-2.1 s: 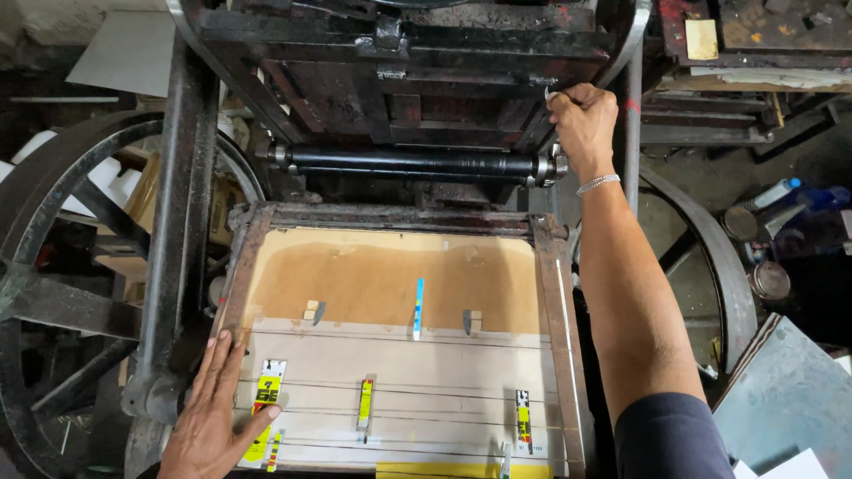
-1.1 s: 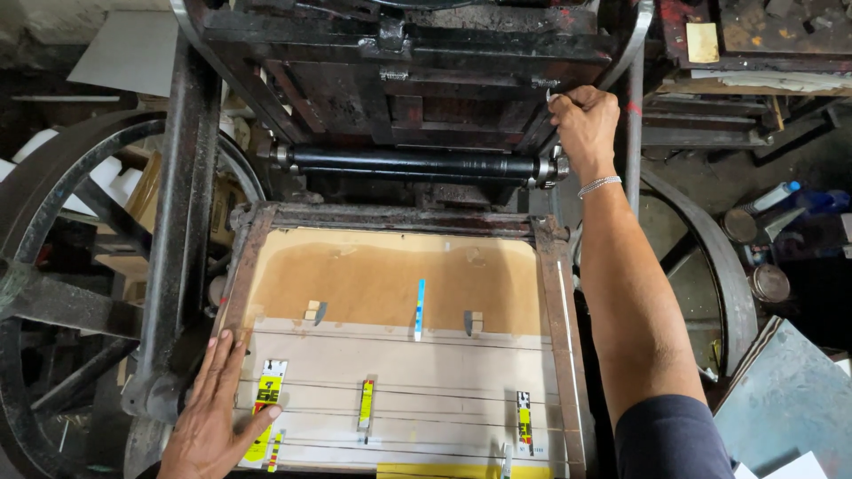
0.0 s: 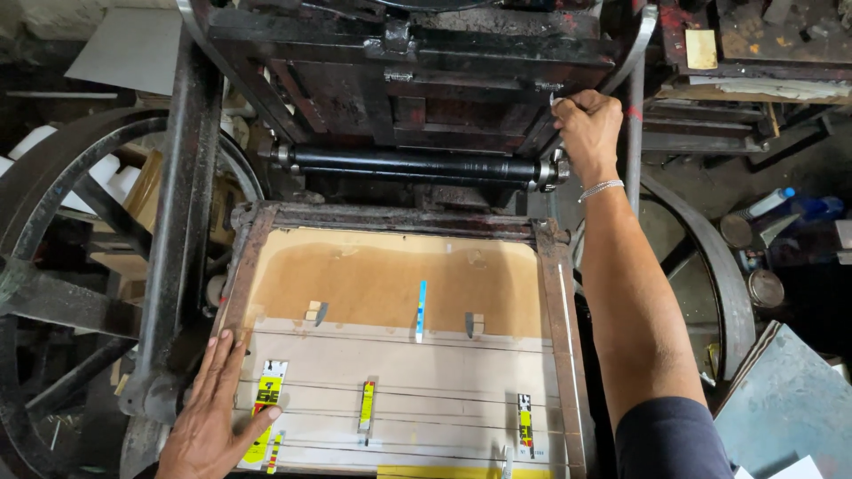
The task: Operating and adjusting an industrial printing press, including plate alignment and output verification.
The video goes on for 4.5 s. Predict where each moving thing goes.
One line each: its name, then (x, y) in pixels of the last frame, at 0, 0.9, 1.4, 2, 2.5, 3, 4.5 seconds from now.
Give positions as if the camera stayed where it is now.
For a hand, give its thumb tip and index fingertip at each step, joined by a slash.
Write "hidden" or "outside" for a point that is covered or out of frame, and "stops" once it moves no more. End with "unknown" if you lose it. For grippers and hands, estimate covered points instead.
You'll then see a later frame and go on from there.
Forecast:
small thin metal hand tool: (554, 100) (555, 98) (556, 98) (572, 202) (535, 208) (555, 143) (563, 114)
left hand: (277, 409)/(236, 333) (279, 408)/(239, 331) (277, 410)/(235, 335) (268, 410)/(220, 335) (252, 384)/(252, 361) (261, 383)/(261, 367) (246, 381)/(239, 367)
right hand: (562, 102)/(558, 109) (561, 100)/(557, 108) (563, 101)/(558, 108) (583, 190)/(585, 188) (540, 211)/(540, 210) (569, 141)/(562, 143) (565, 98)/(558, 102)

